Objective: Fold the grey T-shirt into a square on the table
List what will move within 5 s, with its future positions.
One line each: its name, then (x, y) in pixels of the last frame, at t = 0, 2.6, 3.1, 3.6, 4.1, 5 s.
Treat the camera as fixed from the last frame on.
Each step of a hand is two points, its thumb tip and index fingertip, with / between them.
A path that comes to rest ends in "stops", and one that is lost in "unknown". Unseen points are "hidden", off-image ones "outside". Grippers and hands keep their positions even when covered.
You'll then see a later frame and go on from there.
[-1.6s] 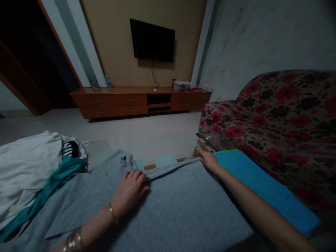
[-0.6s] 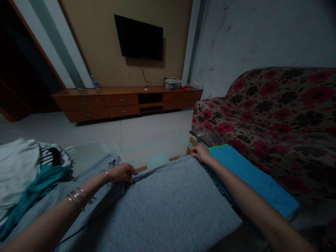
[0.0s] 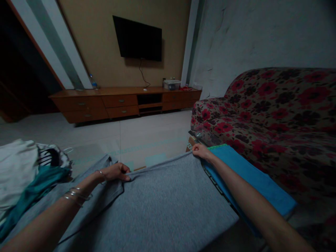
grey T-shirt: (131, 208) outside outside outside outside outside

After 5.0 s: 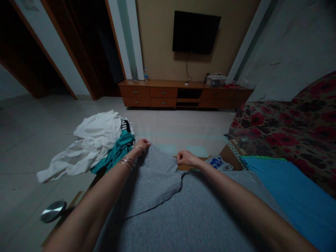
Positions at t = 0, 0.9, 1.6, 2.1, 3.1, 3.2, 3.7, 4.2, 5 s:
grey T-shirt: (189, 213) (181, 229) (174, 218) (164, 213) (158, 218) (157, 218) (161, 215) (160, 213) (154, 215)
left hand: (150, 144)/(149, 145) (123, 178)/(134, 176) (129, 170)/(130, 171) (120, 184)/(123, 181) (122, 178)/(124, 179) (121, 176)/(124, 178) (121, 178)/(121, 180) (119, 181)/(119, 182) (115, 172)/(114, 175)
right hand: (178, 163)/(179, 162) (173, 190)/(167, 189) (158, 154)/(154, 153) (148, 152)/(148, 150) (130, 173)/(130, 172) (128, 168)/(130, 167) (153, 154)/(152, 153) (148, 144)/(149, 145) (145, 142)/(146, 138)

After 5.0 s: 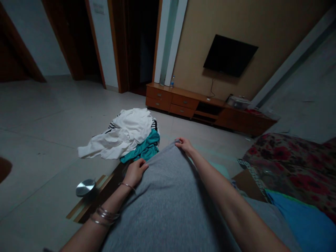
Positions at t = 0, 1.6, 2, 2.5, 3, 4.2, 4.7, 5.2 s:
grey T-shirt: (178, 220) (210, 248) (211, 250) (210, 251) outside (192, 214) (195, 227) outside
left hand: (149, 165)/(147, 168) (130, 185)/(123, 190) (125, 194)/(119, 191) (108, 215)/(97, 217) (102, 225)/(87, 215) (163, 191)/(162, 176) (161, 192)/(163, 180) (149, 196)/(153, 190)
right hand: (175, 145)/(175, 141) (226, 242)/(218, 225) (229, 245)/(220, 227) (234, 249)/(225, 230) outside unknown

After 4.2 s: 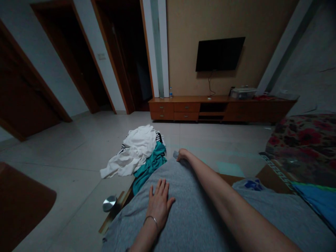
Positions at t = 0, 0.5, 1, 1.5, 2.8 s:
grey T-shirt: (205, 217) (210, 230) outside outside outside
left hand: (173, 198)/(171, 184) (171, 199)/(172, 188) (162, 204)/(165, 198) unknown

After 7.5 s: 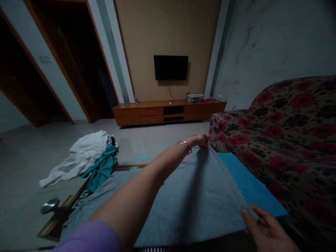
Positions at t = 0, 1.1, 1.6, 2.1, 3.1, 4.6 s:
grey T-shirt: (168, 203) (101, 222) (97, 223) (113, 214) (118, 213) (107, 224)
left hand: (207, 148)/(210, 146) (112, 153)/(112, 154) unknown
right hand: (241, 210)/(247, 208) outside/(17, 246) outside outside/(51, 247) (152, 187)/(154, 178) outside

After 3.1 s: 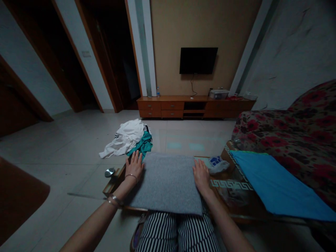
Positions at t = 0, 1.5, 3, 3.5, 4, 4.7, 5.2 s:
grey T-shirt: (168, 182) (166, 187) (165, 184) (161, 178) (175, 157) (200, 138) (200, 138)
left hand: (144, 163)/(143, 154) (126, 199)/(124, 200) (130, 195)/(124, 191) unknown
right hand: (193, 167)/(194, 161) (199, 221)/(194, 215) (193, 165)/(193, 160) (161, 161)/(163, 155) (184, 142)/(180, 138) (211, 134)/(211, 133) (214, 141)/(217, 140)

